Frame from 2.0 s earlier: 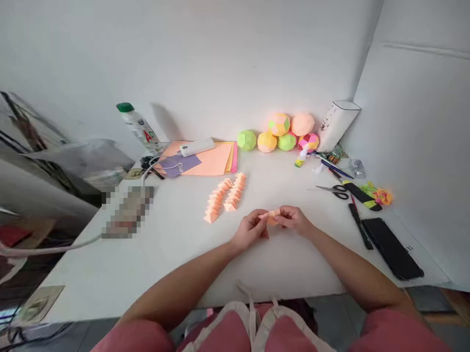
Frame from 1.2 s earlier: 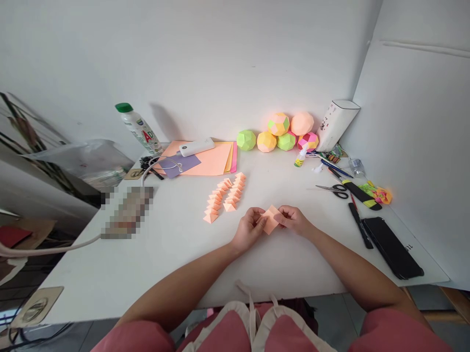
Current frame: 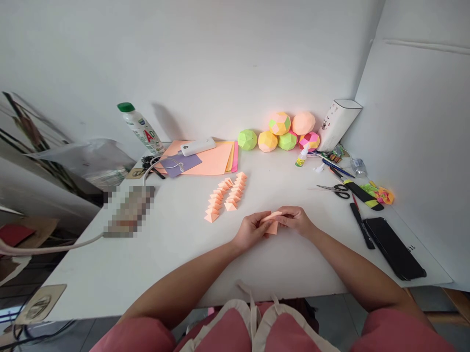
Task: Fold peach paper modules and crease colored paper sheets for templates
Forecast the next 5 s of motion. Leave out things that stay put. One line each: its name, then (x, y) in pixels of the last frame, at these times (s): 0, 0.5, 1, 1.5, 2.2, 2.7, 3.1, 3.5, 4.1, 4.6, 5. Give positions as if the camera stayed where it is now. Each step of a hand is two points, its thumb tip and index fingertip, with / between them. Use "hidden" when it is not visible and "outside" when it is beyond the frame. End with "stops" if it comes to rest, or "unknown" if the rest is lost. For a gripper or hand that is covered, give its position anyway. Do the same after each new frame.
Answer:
left hand: (274, 220)/(276, 217) (274, 220)/(276, 224) (275, 221)/(276, 225) (274, 221)/(274, 226) (274, 218)/(269, 224) (273, 217)/(270, 225) (272, 217)/(272, 223) (270, 220)/(266, 223) (263, 212)/(260, 216) (272, 223)/(268, 226) (268, 222)/(264, 224)

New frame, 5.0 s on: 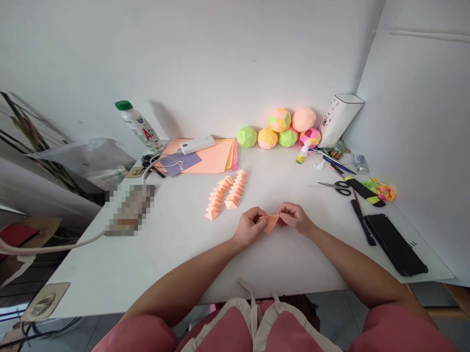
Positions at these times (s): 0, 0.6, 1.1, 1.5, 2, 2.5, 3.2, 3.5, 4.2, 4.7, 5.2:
left hand: (269, 219)/(264, 222) (271, 218)/(265, 222) (267, 210)/(266, 219) (275, 220)/(272, 216) (271, 218)/(269, 218) (272, 220)/(277, 212) (272, 218)/(274, 210) (273, 218)/(274, 212) (273, 219)/(276, 212) (273, 217)/(277, 215) (272, 217)/(278, 217)

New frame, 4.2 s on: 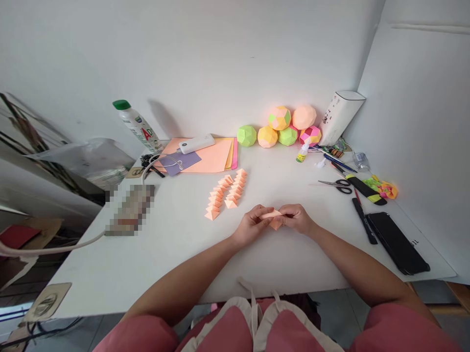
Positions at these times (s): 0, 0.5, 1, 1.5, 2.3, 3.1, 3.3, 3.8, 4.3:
left hand: (273, 218)/(276, 211) (273, 217)/(278, 214) (273, 217)/(278, 216) (274, 216)/(277, 221) (274, 217)/(273, 226) (276, 217)/(273, 217) (275, 216)/(272, 216) (275, 214)/(270, 217) (272, 212)/(267, 218)
right hand: (275, 217)/(282, 224) (276, 214)/(281, 213) (277, 214)/(277, 216) (276, 216)/(277, 217) (277, 215)/(277, 220) (276, 215)/(271, 213) (275, 216)/(270, 214) (275, 217)/(270, 216) (275, 217)/(272, 218)

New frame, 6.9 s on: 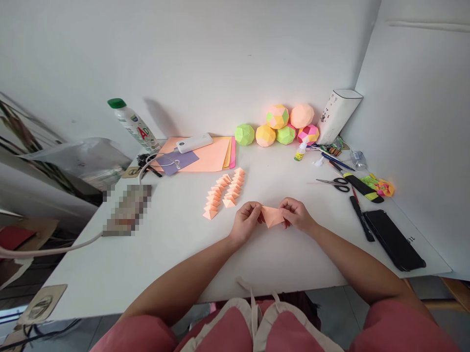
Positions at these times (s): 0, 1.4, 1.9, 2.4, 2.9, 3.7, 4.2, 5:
left hand: (263, 204)/(261, 212) (268, 210)/(263, 206) (271, 216)/(270, 207) (270, 217)/(270, 208) (270, 217)/(270, 209) (270, 214)/(268, 210) (273, 215)/(269, 215) (272, 217)/(272, 218)
right hand: (280, 212)/(282, 212) (275, 214)/(275, 213) (275, 215)/(273, 213) (274, 215)/(271, 214) (273, 215)/(271, 214) (271, 221)/(267, 214) (272, 217)/(268, 218) (271, 216)/(271, 218)

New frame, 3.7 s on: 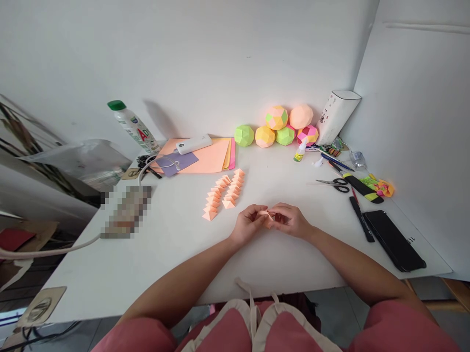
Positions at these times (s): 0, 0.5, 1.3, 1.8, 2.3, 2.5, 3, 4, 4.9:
left hand: (269, 215)/(268, 211) (272, 216)/(269, 216) (271, 218)/(271, 219) (271, 218)/(271, 219) (271, 218)/(271, 219) (271, 218)/(268, 221) (272, 216)/(262, 223) (268, 216)/(260, 220) (270, 216)/(269, 211)
right hand: (270, 222)/(267, 215) (272, 218)/(267, 219) (270, 217)/(271, 219) (270, 218)/(271, 219) (271, 218)/(273, 220) (271, 219)/(274, 222) (273, 217)/(275, 219) (275, 211)/(271, 204) (274, 214)/(270, 212)

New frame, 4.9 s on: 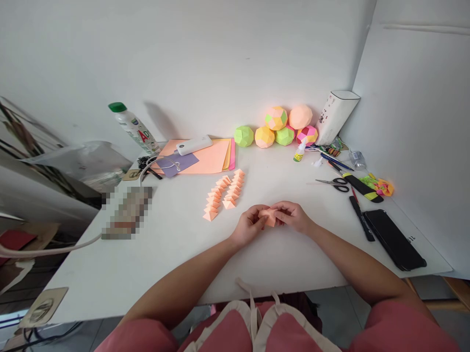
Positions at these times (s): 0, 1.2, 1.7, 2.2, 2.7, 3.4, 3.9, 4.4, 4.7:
left hand: (270, 216)/(269, 210) (271, 216)/(269, 210) (271, 217)/(270, 211) (271, 215)/(265, 216) (271, 216)/(273, 220) (271, 217)/(273, 221) (271, 218)/(273, 220) (272, 217)/(268, 222) (274, 219)/(269, 224)
right hand: (274, 214)/(270, 211) (274, 215)/(271, 212) (273, 215)/(270, 213) (271, 221)/(267, 217) (271, 217)/(271, 216) (271, 217)/(271, 217) (271, 217)/(273, 219) (269, 219)/(273, 222) (270, 222)/(275, 224)

